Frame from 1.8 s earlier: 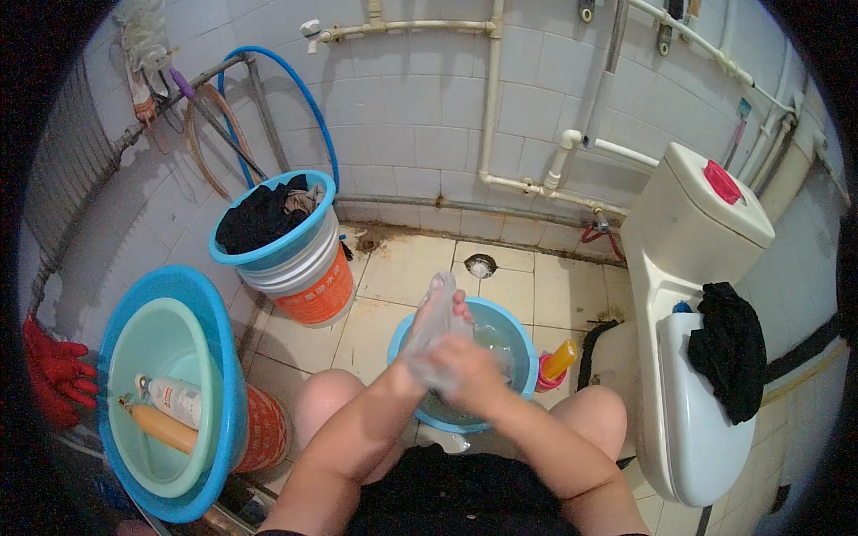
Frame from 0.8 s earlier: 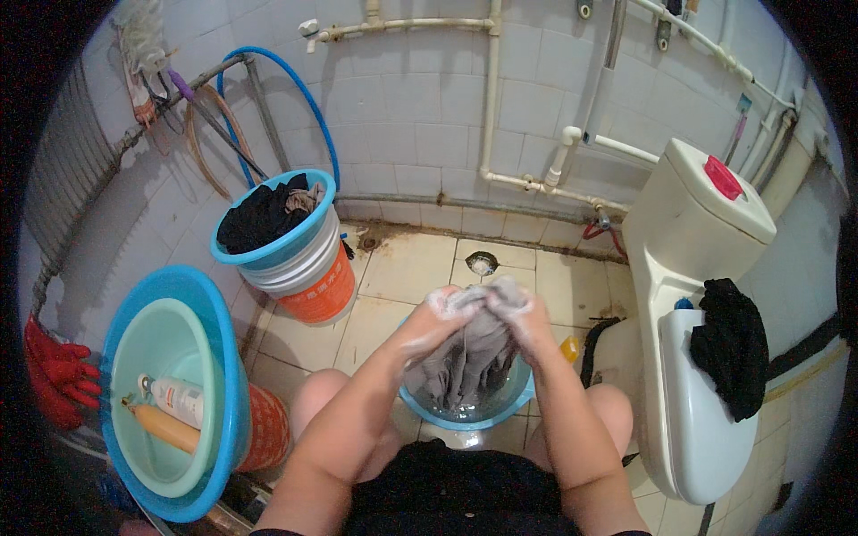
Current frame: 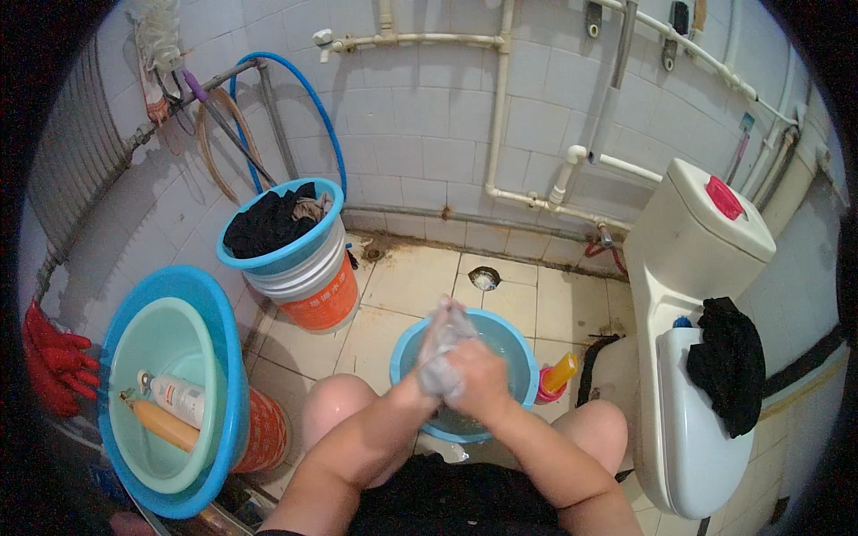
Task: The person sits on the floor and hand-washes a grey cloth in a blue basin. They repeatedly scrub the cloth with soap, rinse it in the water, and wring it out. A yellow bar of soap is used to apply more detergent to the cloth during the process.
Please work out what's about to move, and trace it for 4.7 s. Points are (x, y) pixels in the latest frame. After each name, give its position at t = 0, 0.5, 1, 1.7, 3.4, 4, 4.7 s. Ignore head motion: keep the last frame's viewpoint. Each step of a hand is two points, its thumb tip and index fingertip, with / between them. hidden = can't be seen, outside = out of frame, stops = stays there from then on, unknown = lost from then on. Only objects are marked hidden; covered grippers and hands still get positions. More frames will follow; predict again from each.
grey cloth: (446, 351) (491, 375) (462, 334) (473, 388) (469, 365) (487, 374) (477, 359)
left hand: (447, 311)/(467, 309) (504, 338)/(505, 326) (414, 280)/(443, 273) (500, 343)/(506, 341) (443, 304)/(464, 304) (476, 318)/(499, 323) (449, 296)/(462, 312)
right hand: (454, 363)/(455, 353) (496, 310)/(501, 309) (506, 328)/(508, 317) (493, 304)/(502, 312) (483, 331)/(477, 323) (490, 309)/(490, 303) (511, 307)/(509, 308)

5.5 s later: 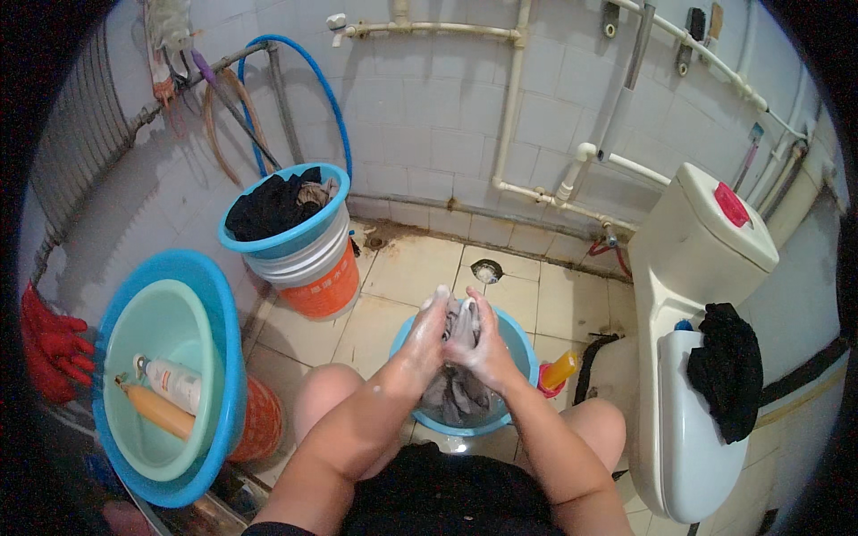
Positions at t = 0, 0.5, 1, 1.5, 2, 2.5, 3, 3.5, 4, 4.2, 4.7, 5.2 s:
grey cloth: (459, 368) (464, 355) (458, 369) (459, 359) (501, 326) (474, 370) (485, 378) (452, 321) (465, 376) (483, 372) (469, 346) (457, 337)
left hand: (449, 289)/(469, 301) (450, 287)/(462, 300) (465, 308)/(486, 311) (452, 287)/(460, 297) (453, 314)/(463, 299) (460, 306)/(488, 312) (495, 358)/(491, 339) (366, 247)/(401, 233) (452, 312)/(474, 312) (486, 313)/(498, 313) (442, 294)/(453, 296) (440, 291)/(463, 287)
right hand: (456, 326)/(475, 294) (474, 333)/(480, 321) (452, 340)/(464, 325) (475, 339)/(477, 332) (580, 282)/(579, 267) (462, 332)/(477, 325) (513, 301)/(516, 299) (520, 320)/(520, 312) (447, 335)/(460, 325) (486, 308)/(493, 306) (513, 343)/(530, 331) (454, 353)/(461, 337)

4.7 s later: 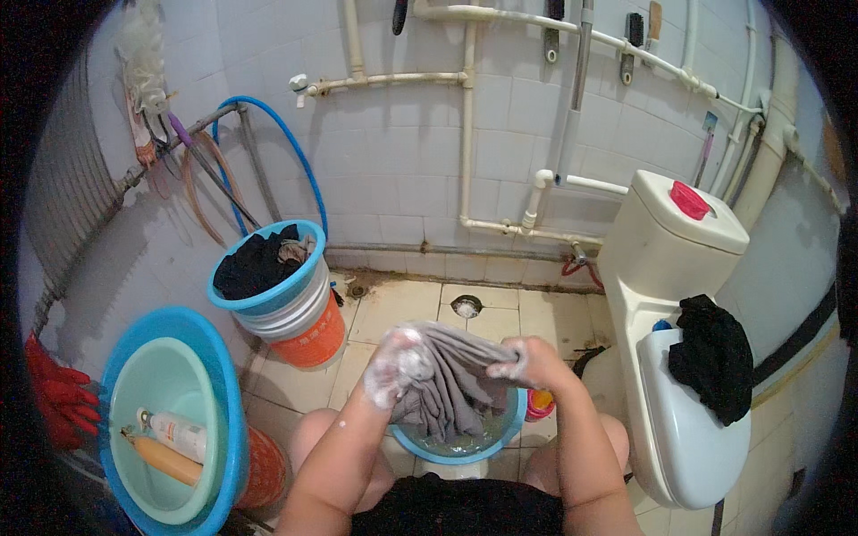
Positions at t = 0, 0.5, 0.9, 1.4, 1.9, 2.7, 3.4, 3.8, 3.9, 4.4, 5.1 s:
grey cloth: (450, 378) (438, 371) (477, 400) (463, 408) (473, 380) (457, 392) (471, 348) (445, 393) (460, 400) (476, 383) (418, 362)
left hand: (419, 334)/(429, 334) (418, 332)/(439, 326) (463, 343)/(483, 341) (443, 350)/(468, 355) (448, 344)/(465, 341) (445, 340)/(474, 338) (416, 340)/(432, 324) (446, 338)/(465, 336) (452, 344)/(468, 341) (460, 383)/(463, 361) (374, 299)/(389, 297)
right hand: (492, 370)/(508, 357) (436, 385)/(441, 370) (477, 329)/(484, 304) (451, 369)/(455, 349) (496, 331)/(503, 320) (460, 348)/(464, 328) (537, 310)/(537, 300) (442, 373)/(450, 353) (447, 365)/(456, 345) (546, 295)/(541, 299) (507, 331)/(519, 320)

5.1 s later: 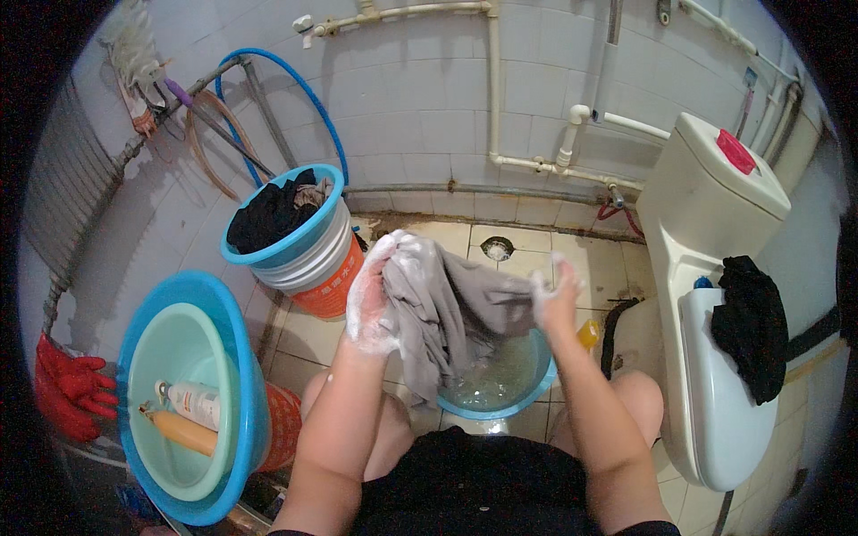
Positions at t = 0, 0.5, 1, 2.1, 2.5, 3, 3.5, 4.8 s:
grey cloth: (442, 311) (450, 318) (452, 323) (498, 312) (490, 330) (457, 328) (467, 331) (487, 318)
left hand: (390, 241)/(406, 239) (426, 254)/(449, 253) (411, 256)/(436, 254) (466, 289)/(447, 280) (498, 314)/(490, 301) (460, 278)/(464, 284) (455, 278)/(458, 284) (440, 262)/(441, 238)
right hand: (539, 276)/(552, 263) (475, 338)/(475, 320) (504, 339)/(510, 336) (573, 252)/(569, 238) (517, 285)/(528, 242) (478, 325)/(481, 298) (516, 340)/(528, 327) (525, 274)/(518, 277)

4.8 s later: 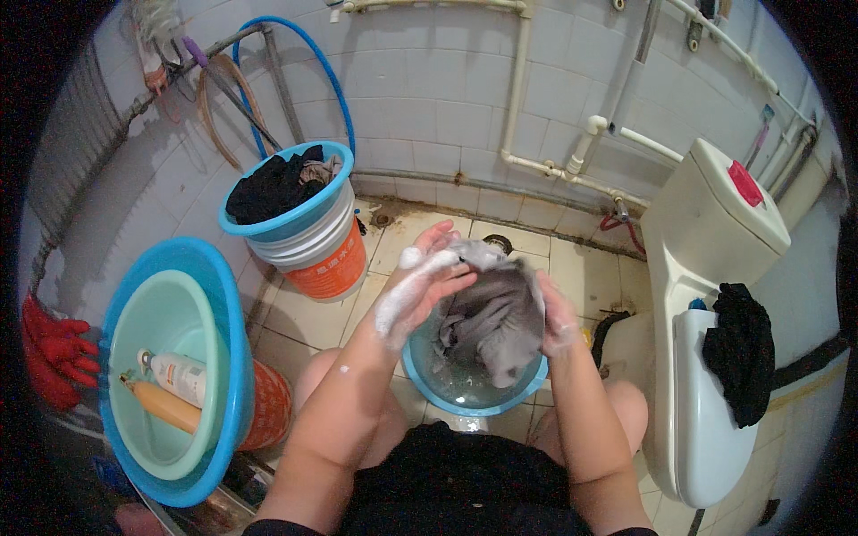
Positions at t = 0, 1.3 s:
grey cloth: (492, 315) (523, 315)
left hand: (454, 254)/(455, 230) (481, 294)/(486, 285)
right hand: (533, 276)/(526, 278) (573, 258)/(545, 257)

